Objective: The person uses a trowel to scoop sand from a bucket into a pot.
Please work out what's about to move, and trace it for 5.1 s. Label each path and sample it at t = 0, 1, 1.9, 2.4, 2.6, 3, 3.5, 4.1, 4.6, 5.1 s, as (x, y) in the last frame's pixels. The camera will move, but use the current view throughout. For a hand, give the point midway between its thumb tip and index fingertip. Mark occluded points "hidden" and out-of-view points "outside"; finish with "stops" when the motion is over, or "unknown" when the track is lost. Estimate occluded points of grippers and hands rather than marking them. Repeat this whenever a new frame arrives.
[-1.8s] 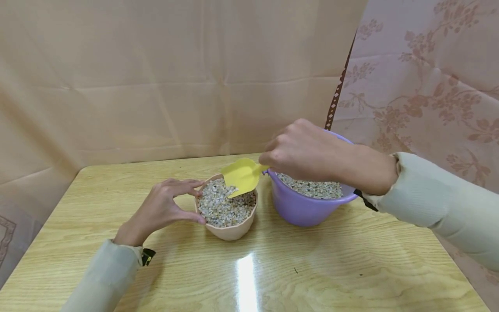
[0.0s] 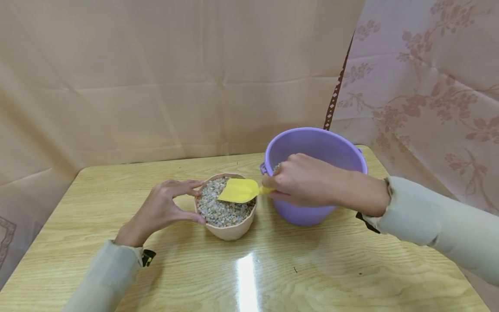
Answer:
yellow plastic trowel: (251, 189) (242, 184) (255, 198) (256, 207) (252, 209) (241, 206) (255, 194) (262, 198) (262, 188) (294, 158)
right hand: (273, 192) (261, 189) (274, 198) (276, 208) (274, 210) (259, 208) (274, 198) (282, 202) (285, 191) (318, 168)

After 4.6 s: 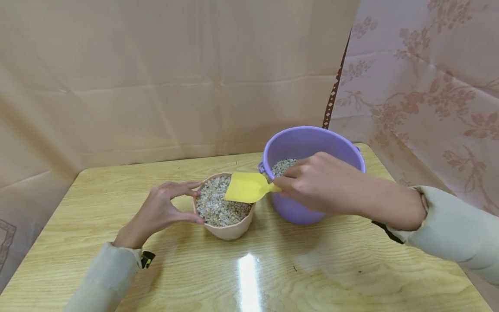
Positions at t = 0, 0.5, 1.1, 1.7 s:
yellow plastic trowel: (260, 187) (291, 157) (309, 168) (306, 176)
right hand: (283, 190) (316, 167) (323, 174) (322, 178)

